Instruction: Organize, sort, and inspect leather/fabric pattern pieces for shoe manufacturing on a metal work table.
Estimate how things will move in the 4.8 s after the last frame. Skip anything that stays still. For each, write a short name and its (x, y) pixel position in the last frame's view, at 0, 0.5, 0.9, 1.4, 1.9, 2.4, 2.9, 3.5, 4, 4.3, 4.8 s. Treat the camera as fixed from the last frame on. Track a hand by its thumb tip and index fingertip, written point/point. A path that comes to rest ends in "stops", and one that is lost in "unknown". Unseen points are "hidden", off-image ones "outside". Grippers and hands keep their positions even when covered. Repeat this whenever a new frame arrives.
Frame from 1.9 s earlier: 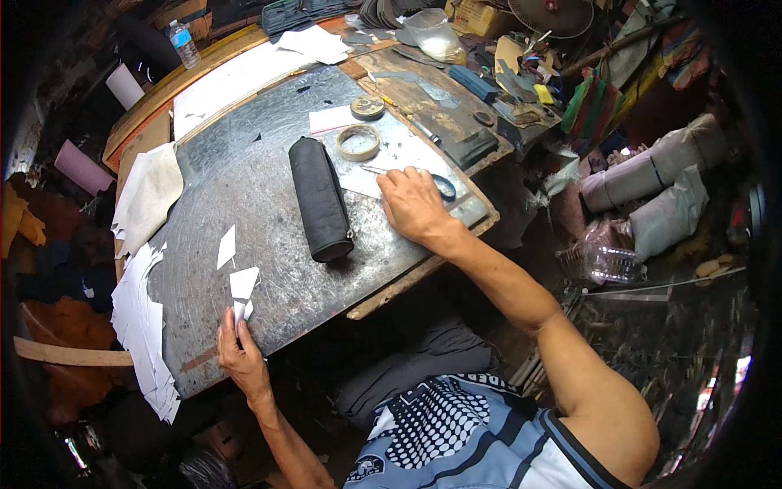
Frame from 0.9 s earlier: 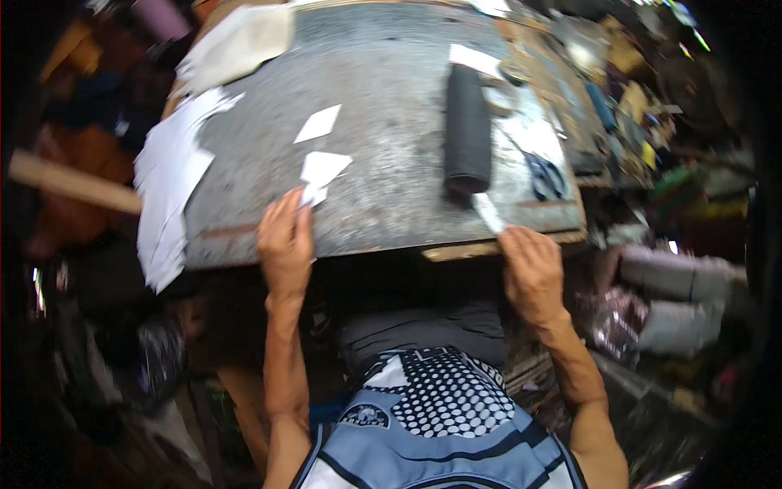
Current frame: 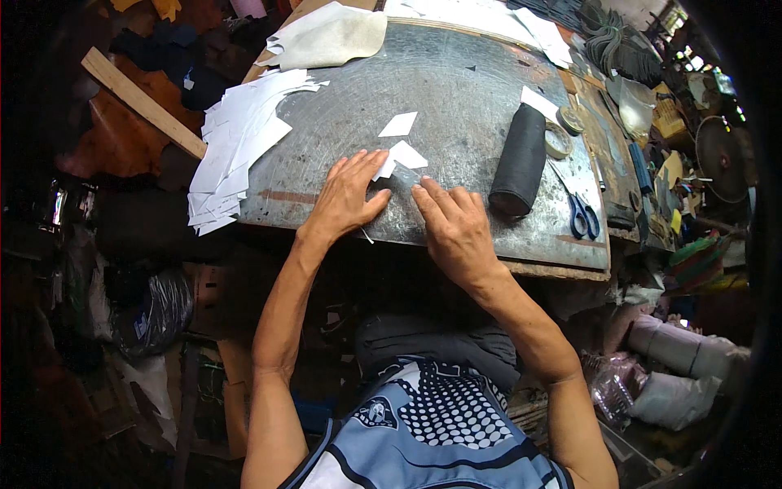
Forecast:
flat steel blade: (412, 181) (435, 185) (423, 166) (419, 150) (423, 162) (430, 174) (437, 186) (437, 186) (437, 186) (437, 186) (435, 177)
white paper scraps: (393, 161) (400, 155) (402, 148) (401, 121) (385, 113) (441, 169) (482, 255) (669, 264) hidden hidden hidden
left hand: (379, 182)/(385, 154) (383, 159)/(394, 138) (391, 158)/(403, 137) (385, 134)/(396, 114) (372, 118)/(379, 108) (422, 186)/(432, 166) (472, 224)/(478, 219) (532, 336)/(529, 320) (477, 278)/(483, 272) (428, 232)/(415, 192) (407, 269)/(386, 229)
right hand: (432, 217)/(420, 190) (464, 231)/(455, 205) (449, 200)/(437, 172) (436, 191)/(430, 166) (446, 206)/(441, 179) (438, 233)/(468, 187) (513, 262)/(520, 239) (659, 271)/(670, 269) (527, 332)/(525, 329) (517, 324)/(520, 332) (427, 253)/(446, 208)

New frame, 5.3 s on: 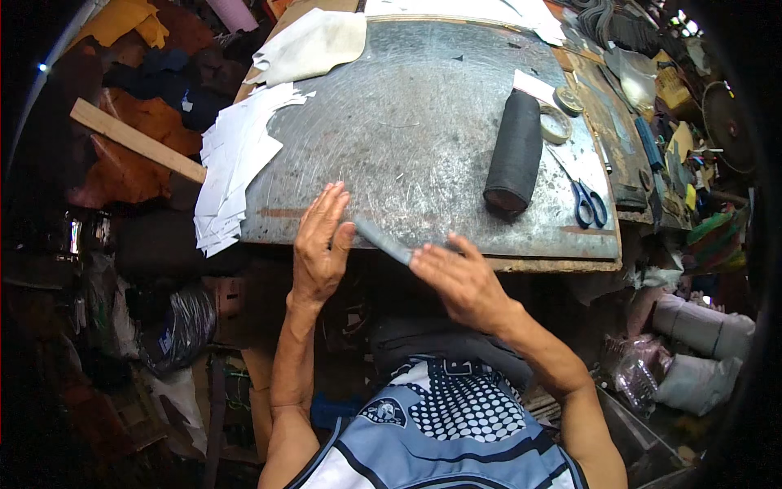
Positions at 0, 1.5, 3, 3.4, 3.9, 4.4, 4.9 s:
flat steel blade: (385, 242) (651, 123) (605, 117) stops
large grey L-shaped pattern piece: (620, 132) (620, 132) (620, 132) (614, 121) (611, 112) (629, 139) (622, 131)
left hand: (359, 224)/(350, 194) (386, 224)/(379, 191) (388, 239)/(386, 198) (390, 237)/(387, 198) (384, 238)/(380, 201) (393, 234)/(390, 194) (393, 233)/(389, 195)
right hand: (444, 277)/(421, 259) (663, 141)/(659, 138) (616, 115)/(619, 117) (613, 133)/(620, 134) (616, 119)/(613, 122) (634, 153)/(638, 154) (619, 147)/(627, 149)

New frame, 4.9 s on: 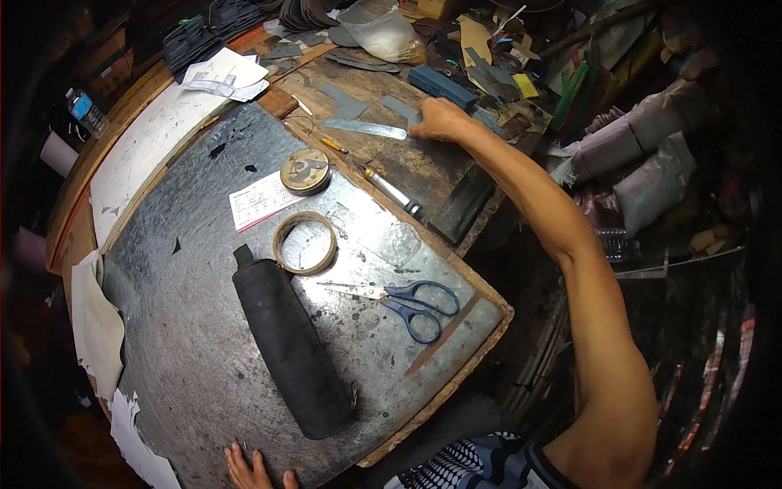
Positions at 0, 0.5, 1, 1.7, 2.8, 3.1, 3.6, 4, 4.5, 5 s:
large grey L-shaped pattern piece: (402, 111) (400, 109) (392, 108) (412, 105) (353, 227) stops
right hand: (411, 132)/(423, 120) (417, 127)/(423, 119) (415, 134)/(420, 125) (447, 99)/(440, 96) (313, 182)/(308, 145) (307, 183)/(312, 139) (302, 192)/(307, 140) (300, 172)/(311, 131) stops

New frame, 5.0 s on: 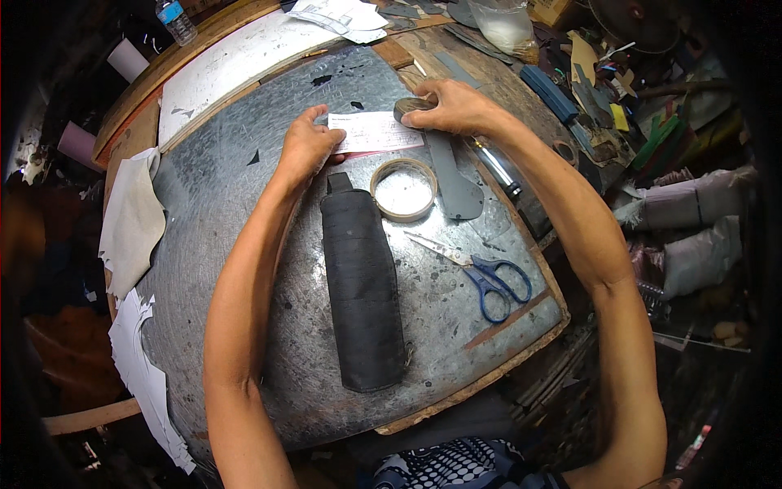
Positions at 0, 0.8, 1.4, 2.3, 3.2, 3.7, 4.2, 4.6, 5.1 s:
large grey L-shaped pattern piece: (455, 182) (455, 182) (455, 182) (455, 182) (455, 182) (441, 172) (457, 184) stops
small grey L-shaped pattern piece: (456, 68) (456, 68) (456, 68) (456, 68) (456, 68) (456, 68) (456, 68) (450, 66) (442, 56)
left hand: (345, 132)/(325, 109) (345, 132)/(325, 109) (345, 133)/(326, 109) (345, 133)/(326, 110) (332, 136)/(311, 113) (298, 145)/(283, 127) (307, 153)/(292, 133) stops
right hand: (408, 123)/(422, 91) (408, 125)/(426, 93) (408, 131)/(423, 96) (407, 138)/(420, 96) (402, 130)/(420, 101) (445, 198)/(458, 174) (481, 163)/(480, 164) (453, 87)/(464, 82) (448, 83)/(453, 71)

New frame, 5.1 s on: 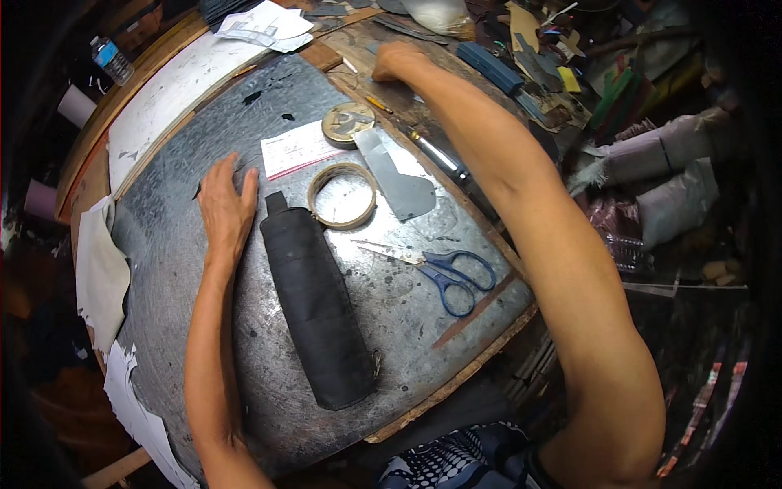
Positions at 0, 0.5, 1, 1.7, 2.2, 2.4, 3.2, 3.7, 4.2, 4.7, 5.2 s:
small grey L-shaped pattern piece: (371, 50) (387, 27) (438, 88) (412, 71) stops
stack of curved grey pattern pieces: (409, 29) (409, 29) (409, 29) (409, 29) (390, 24) (397, 2) (391, 39) stops
left hand: (251, 174)/(233, 155) (252, 172)/(231, 153) (251, 173)/(234, 157) (246, 178)/(234, 164) (249, 187)/(237, 170) (252, 184)/(240, 167) (252, 178)/(240, 166) (189, 253)/(197, 248) (245, 388)/(230, 369) (258, 387)/(241, 370) (246, 391)/(236, 378)
right hand: (382, 77)/(386, 63) (413, 52)/(415, 43) (470, 87)/(468, 97) (433, 63)/(440, 60) (411, 37)/(413, 31) (420, 25)/(419, 19) (395, 73)/(391, 65) (477, 403)/(502, 398) (420, 408)/(431, 393) (410, 409)/(417, 389) (402, 406)/(407, 393)

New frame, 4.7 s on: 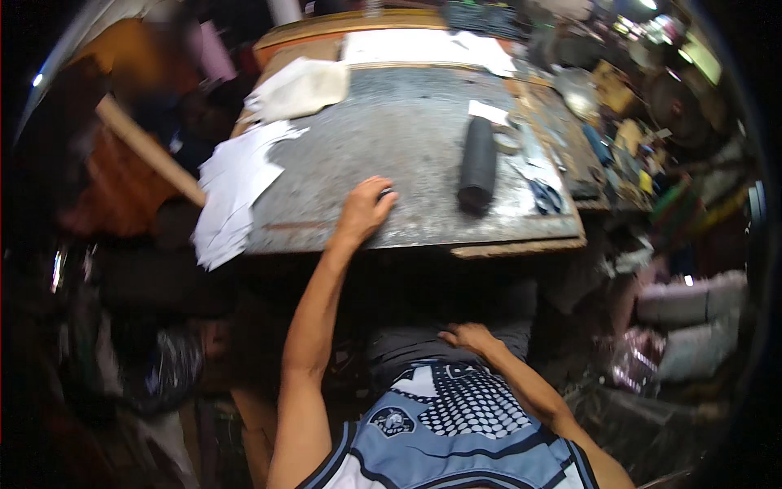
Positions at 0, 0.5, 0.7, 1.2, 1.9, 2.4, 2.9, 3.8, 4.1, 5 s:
bunch of dark grey pattern pieces: (627, 164) (627, 164) (627, 164) (627, 164) (627, 164) (627, 164) (627, 164) (621, 157) (624, 163) (387, 135)
left hand: (394, 195)/(389, 182) (381, 194)/(378, 185) (379, 193)/(377, 184) (372, 190)/(371, 181) (366, 191)/(364, 181) (362, 194)/(357, 181) (353, 201)/(350, 186) (363, 213)/(353, 191) (363, 211)/(354, 189) (407, 182)/(393, 161)
right hand: (440, 336)/(449, 333) (436, 329)/(439, 332) (434, 332)/(437, 334) (430, 329)/(434, 330) (428, 327)/(429, 328) (417, 316)/(416, 311) (473, 321)/(467, 321) (615, 171)/(630, 155) (617, 168)/(625, 167) (422, 184)/(423, 166)

